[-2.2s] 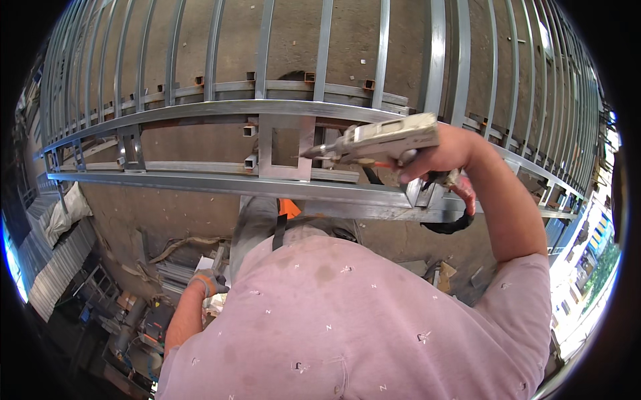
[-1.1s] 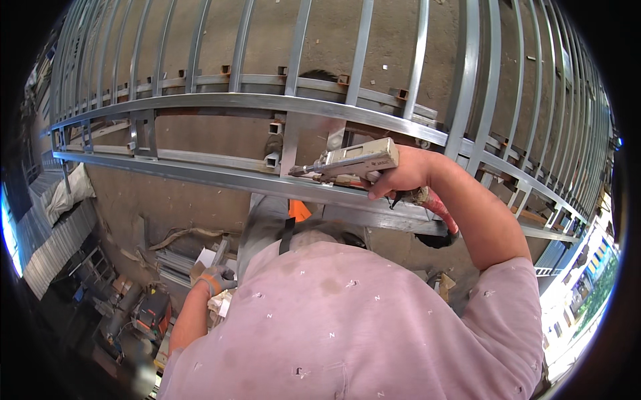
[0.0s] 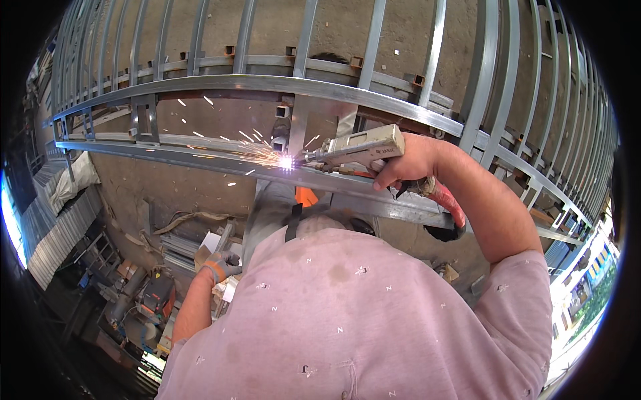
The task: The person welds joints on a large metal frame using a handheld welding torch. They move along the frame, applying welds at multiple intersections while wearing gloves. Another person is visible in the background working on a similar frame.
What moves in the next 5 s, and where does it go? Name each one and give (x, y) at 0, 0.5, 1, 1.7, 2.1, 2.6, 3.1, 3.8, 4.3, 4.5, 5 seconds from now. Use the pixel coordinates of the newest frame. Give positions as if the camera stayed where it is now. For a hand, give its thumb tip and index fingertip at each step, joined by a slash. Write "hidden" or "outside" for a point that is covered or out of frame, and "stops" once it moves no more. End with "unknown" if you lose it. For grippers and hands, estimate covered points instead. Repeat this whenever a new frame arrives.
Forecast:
silver handheld laser welding torch: (364, 150) (365, 148) (369, 149) (372, 149) (375, 159) (385, 152) (405, 192) (367, 171) (365, 171) (367, 169) (370, 170)
left hand: (240, 271)/(236, 262) (239, 270)/(236, 263) (238, 271)/(235, 263) (237, 269)/(232, 259) (227, 249)/(223, 239) (200, 238)/(196, 228) (213, 211)/(213, 197) (203, 182)/(203, 170) (198, 180)/(199, 171) (197, 180)/(198, 169) (191, 186)/(191, 178)
right hand: (377, 189)/(368, 173) (379, 189)/(366, 170) (382, 191)/(371, 172) (388, 190)/(377, 174) (384, 198)/(375, 178) (394, 194)/(389, 178) (412, 213)/(416, 200) (379, 187)/(385, 183) (378, 187)/(383, 185) (381, 187)/(386, 182) (385, 190)/(389, 185)

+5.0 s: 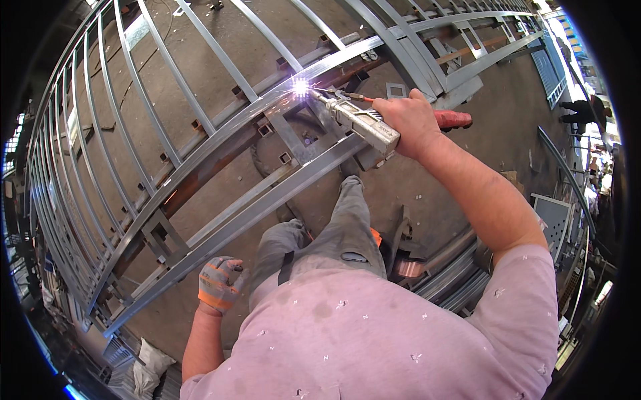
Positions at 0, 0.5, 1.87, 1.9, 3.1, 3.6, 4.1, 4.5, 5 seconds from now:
silver handheld laser welding torch: (363, 123) (365, 121) (331, 139) (332, 139) (334, 138) (337, 136) (340, 134) (342, 133) (406, 161)
left hand: (245, 272)/(239, 264) (242, 291)/(235, 282) (248, 296)/(241, 291) stops
right hand: (386, 124)/(384, 117) (387, 123)/(385, 116) (358, 142)/(344, 126) (357, 142)/(344, 126) (358, 137)/(349, 124) (359, 135)/(352, 124) (361, 134)/(357, 124) (363, 135)/(358, 124) (410, 174)/(402, 152)

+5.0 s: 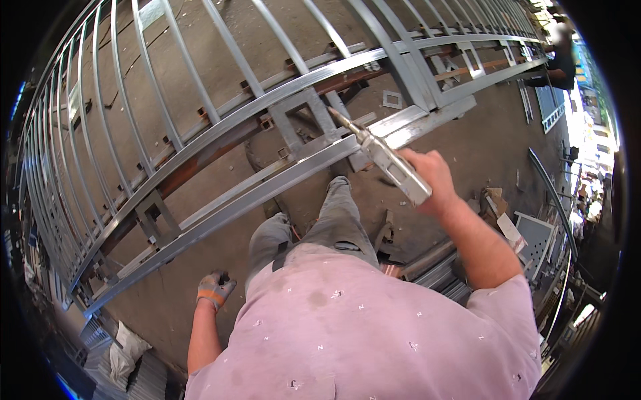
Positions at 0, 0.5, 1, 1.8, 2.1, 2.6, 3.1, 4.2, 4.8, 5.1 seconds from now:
silver handheld laser welding torch: (394, 167) (447, 194) (459, 165) (456, 158) (455, 158) (460, 160) (475, 146) (533, 118) (563, 74) (529, 79)
left hand: (233, 283)/(226, 275) (278, 240)/(270, 226) (361, 216)/(354, 200) (336, 237)/(327, 228) (335, 234)/(324, 224) (343, 233)/(331, 224) (412, 199)/(401, 186) (406, 167)/(397, 157) (477, 136)/(469, 123) (478, 113)/(478, 91)
right hand: (396, 179)/(391, 158) (438, 206)/(441, 197) (460, 176)/(459, 167) (463, 165)/(464, 157) (463, 166)/(464, 158) (466, 171)/(464, 159) (471, 158)/(472, 149) (519, 133)/(521, 126) (556, 85)/(555, 79) (528, 83)/(527, 76)

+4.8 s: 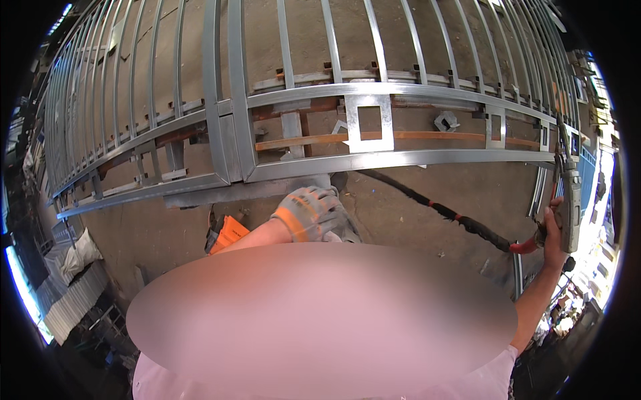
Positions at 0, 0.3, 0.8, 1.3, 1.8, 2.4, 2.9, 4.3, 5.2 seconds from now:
silver handheld laser welding torch: (569, 200) (485, 182) (437, 150) (430, 138) (427, 136) (428, 137) (430, 137) (404, 140) (396, 137)
left hand: (327, 225)/(332, 205) (358, 197)/(376, 169) (385, 165)/(388, 128) (377, 160)/(385, 124) (377, 156)/(386, 124) (377, 157)/(388, 124) (374, 158)/(387, 123) (353, 162)/(358, 131) (354, 164)/(356, 136)
right hand: (545, 210)/(550, 200) (481, 187)/(484, 177) (445, 159)/(445, 143) (441, 152)/(439, 135) (437, 149)/(440, 138) (436, 147)/(442, 137) (438, 147)/(443, 137) (416, 153)/(414, 134) (409, 150)/(411, 135)

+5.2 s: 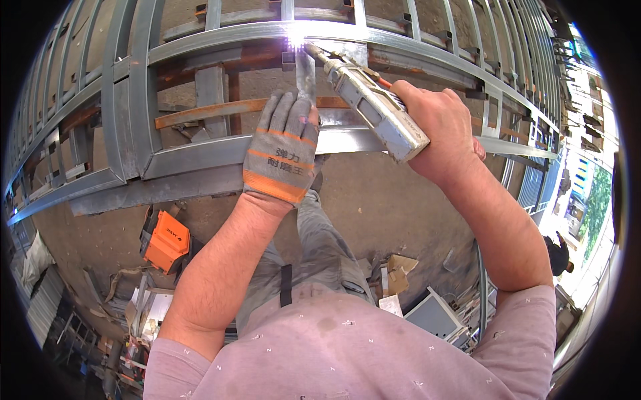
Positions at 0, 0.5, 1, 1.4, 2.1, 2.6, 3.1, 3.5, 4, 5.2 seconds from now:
silver handheld laser welding torch: (375, 108) (378, 109) (384, 109) (389, 112) (390, 111) (394, 97) (393, 102) (390, 99) (391, 107) (459, 72)
left hand: (306, 147)/(312, 105) (307, 147)/(312, 107) (309, 144)/(315, 110) (320, 159)/(320, 118) (245, 117)/(215, 76) (233, 119)/(204, 78) (234, 123)/(206, 80) (234, 123)/(207, 81) (235, 127)/(210, 81) (239, 121)/(213, 80)
right hand: (393, 128)/(399, 107) (396, 125)/(401, 105) (399, 127)/(407, 107) (403, 128)/(410, 111) (410, 136)/(414, 115) (417, 122)/(413, 102) (420, 122)/(416, 107) (419, 121)/(414, 105) (414, 126)/(414, 111) (487, 123)/(462, 95)

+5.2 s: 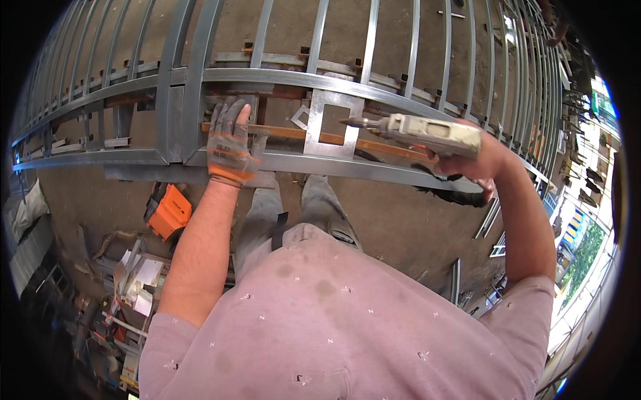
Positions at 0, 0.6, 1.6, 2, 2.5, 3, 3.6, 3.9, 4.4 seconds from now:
silver handheld laser welding torch: (429, 134) (366, 128) (366, 132) (370, 131) (373, 135) (377, 137) (414, 149) (407, 149) (407, 149)
left hand: (263, 135)/(251, 102) (256, 136)/(249, 105) (257, 137)/(246, 106) (256, 138)/(247, 107) (252, 139)/(247, 107) (247, 138)/(245, 107) (244, 140)/(244, 108) stops
right hand: (441, 174)/(427, 151) (395, 156)/(373, 142) (391, 158)/(373, 146) (395, 158)/(375, 145) (399, 160)/(379, 146) (403, 163)/(380, 148) (438, 175)/(419, 161) (431, 176)/(416, 164) (430, 175)/(415, 162)

